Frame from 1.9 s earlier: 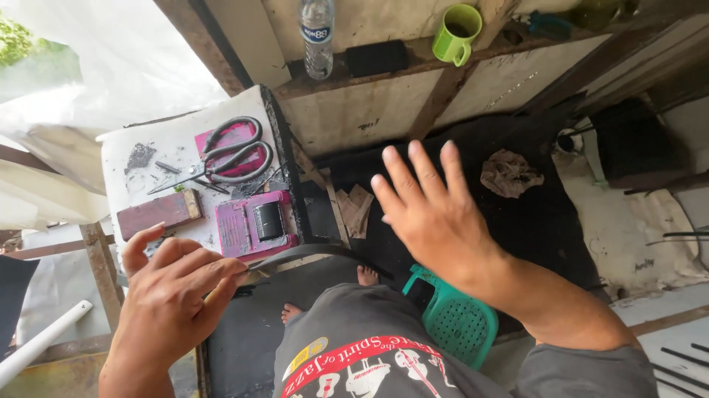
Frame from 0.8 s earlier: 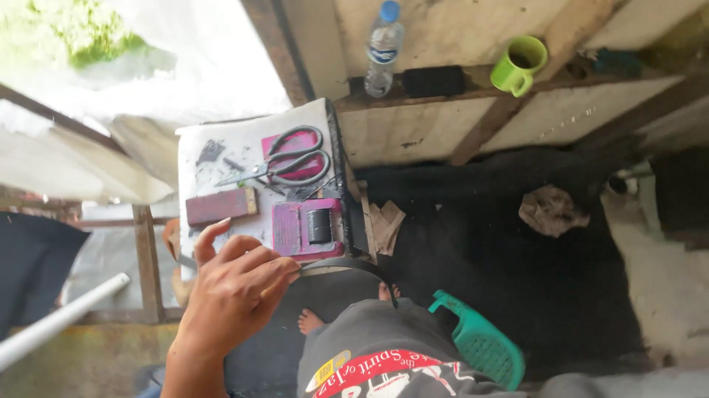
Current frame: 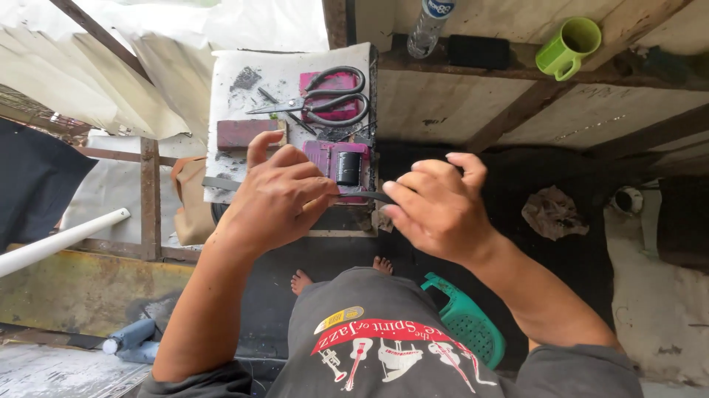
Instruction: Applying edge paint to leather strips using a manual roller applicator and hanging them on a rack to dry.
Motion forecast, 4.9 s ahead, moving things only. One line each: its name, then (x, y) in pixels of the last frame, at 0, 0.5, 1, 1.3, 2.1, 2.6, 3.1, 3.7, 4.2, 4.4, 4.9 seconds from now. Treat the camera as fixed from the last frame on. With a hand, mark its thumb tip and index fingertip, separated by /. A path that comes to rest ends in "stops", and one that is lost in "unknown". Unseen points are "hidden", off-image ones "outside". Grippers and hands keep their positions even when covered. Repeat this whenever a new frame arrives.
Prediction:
black leather strip: (366, 195) (351, 185) (351, 169) (347, 161) (331, 157) (342, 159) (345, 161) (343, 160) (334, 160) (329, 160) (321, 165)
left hand: (336, 190)/(328, 198) (329, 187)/(331, 183) (303, 179)/(304, 170) (294, 164)/(294, 157) (267, 153)/(268, 148) (267, 146)/(271, 152) (266, 144)/(270, 155) (265, 146)/(268, 151) (255, 159)/(255, 152) (250, 160)/(248, 154) (245, 164)/(243, 160)
right hand: (388, 202)/(390, 189) (375, 177)/(366, 182) (382, 157)/(382, 161) (382, 155)/(376, 155) (361, 158)/(356, 156) (382, 150)/(374, 157) (381, 154)/(378, 160) (379, 154)/(371, 156) (375, 158)/(367, 154) (367, 159)/(358, 158) (361, 161)/(348, 164)

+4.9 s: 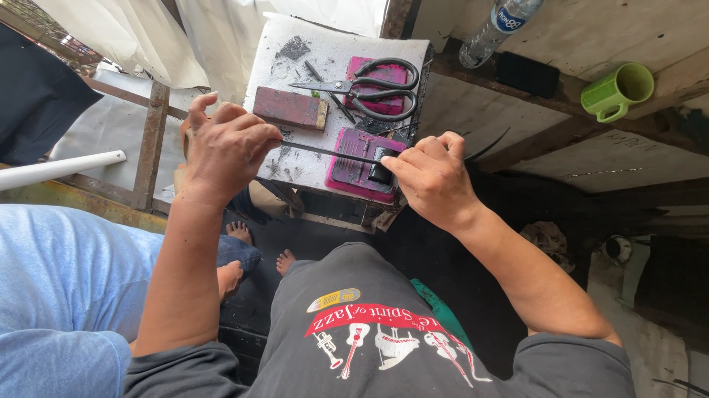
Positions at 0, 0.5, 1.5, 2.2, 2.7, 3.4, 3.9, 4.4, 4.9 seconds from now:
black leather strip: (357, 158) (394, 168) (445, 183) (429, 183) (411, 173) (377, 158) (358, 157) (352, 160) (390, 168)
left hand: (278, 140)/(277, 135) (324, 146)/(322, 147) (386, 164)/(384, 166) (403, 170)/(401, 164) (372, 167)/(377, 164) (308, 145)/(308, 141) (286, 134)/(286, 135) (281, 139)/(281, 143) (327, 147)/(325, 149)
right hand: (400, 164)/(387, 164) (448, 176)/(432, 176) (496, 191)/(490, 193) (469, 187)/(455, 183) (450, 179)/(436, 177) (441, 165)/(426, 163) (420, 167)/(403, 166) (410, 167)/(394, 167) (457, 176)/(438, 179)

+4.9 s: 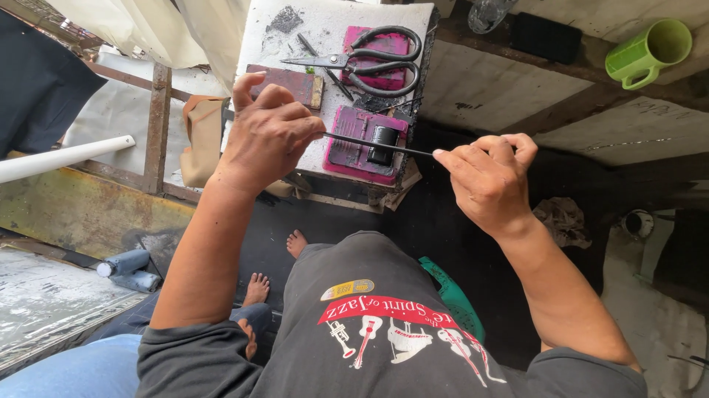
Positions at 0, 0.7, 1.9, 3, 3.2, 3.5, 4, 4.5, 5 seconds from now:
black leather strip: (388, 147) (443, 159) (362, 139) (432, 153) (439, 158) (426, 156) (350, 139) (374, 144) (426, 155)
left hand: (322, 126)/(319, 129) (380, 135)/(368, 146) (313, 130)/(309, 128) (385, 138)/(379, 141) (391, 140)/(390, 140) (404, 145)/(402, 142) (302, 125)/(298, 128) (328, 130)/(325, 133) (381, 142)/(375, 143)
right hand: (459, 154)/(440, 158) (522, 164)/(494, 168) (419, 142)/(403, 142) (492, 159)/(477, 161) (490, 158)/(480, 156) (450, 158)/(440, 152) (410, 144)/(394, 145) (437, 149)/(421, 152) (490, 162)/(475, 166)

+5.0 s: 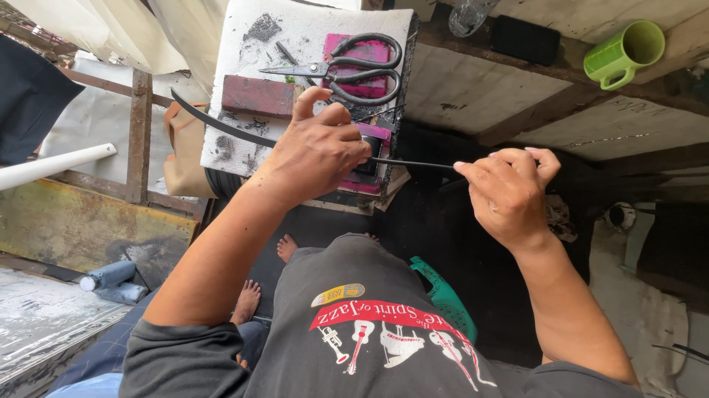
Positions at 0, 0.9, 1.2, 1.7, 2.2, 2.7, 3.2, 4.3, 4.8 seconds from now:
black leather strip: (412, 163) (363, 158) (332, 148) (367, 153) (415, 162) (413, 163) (353, 152) (408, 161) (428, 169)
left hand: (366, 150)/(360, 152) (322, 152)/(323, 148) (286, 140)/(277, 146) (319, 139)/(310, 150) (366, 150)/(362, 152) (383, 151)/(382, 149) (301, 138)/(299, 137) (360, 145)/(351, 149) (380, 151)/(375, 150)
right hand: (475, 168)/(461, 172) (413, 160)/(404, 161) (399, 146)/(379, 151) (433, 151)/(416, 157) (475, 167)/(466, 171) (448, 168)/(437, 164) (416, 158)/(404, 157) (475, 164)/(459, 169) (476, 169)/(468, 167)

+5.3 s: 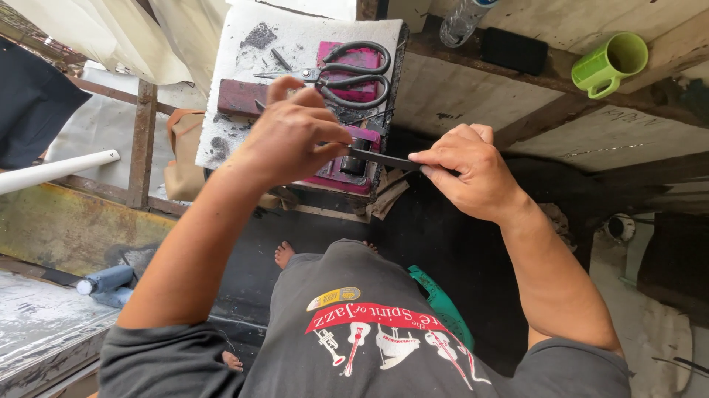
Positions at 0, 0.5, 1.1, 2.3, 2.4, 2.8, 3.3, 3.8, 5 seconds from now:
black leather strip: (383, 159) (325, 147) (374, 158) (379, 161) (368, 157) (338, 152) (371, 158) (421, 164) (425, 223)
left hand: (348, 150)/(347, 144) (275, 135)/(266, 144) (321, 143)/(309, 150) (346, 147)/(339, 150) (332, 147)/(327, 147) (292, 138)/(286, 147) (324, 140)/(310, 150) (364, 146)/(360, 155) (371, 231)/(378, 232)
right hand: (423, 167)/(415, 161) (397, 148)/(376, 153) (445, 158)/(425, 164) (426, 168)/(413, 169) (419, 162)/(405, 166) (406, 153)/(388, 160) (438, 158)/(421, 165) (496, 169)/(471, 173) (490, 218)/(476, 212)

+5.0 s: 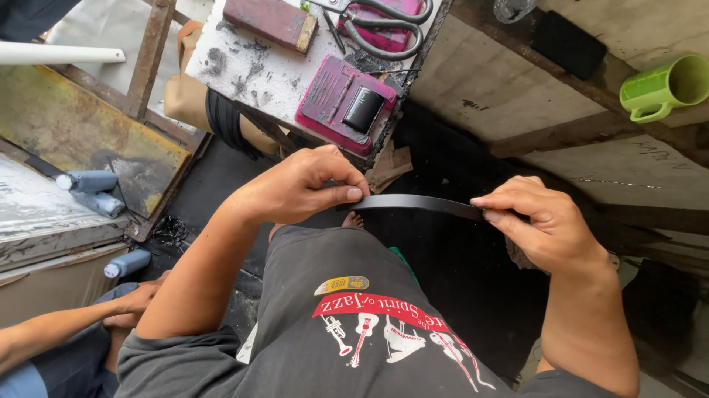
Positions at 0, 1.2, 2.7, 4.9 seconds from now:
black leather strip: (419, 201) (163, 221) outside hidden
left hand: (359, 194)/(366, 197) (82, 177)/(83, 172) outside unknown
right hand: (488, 214)/(476, 204) (251, 229)/(234, 226) outside unknown

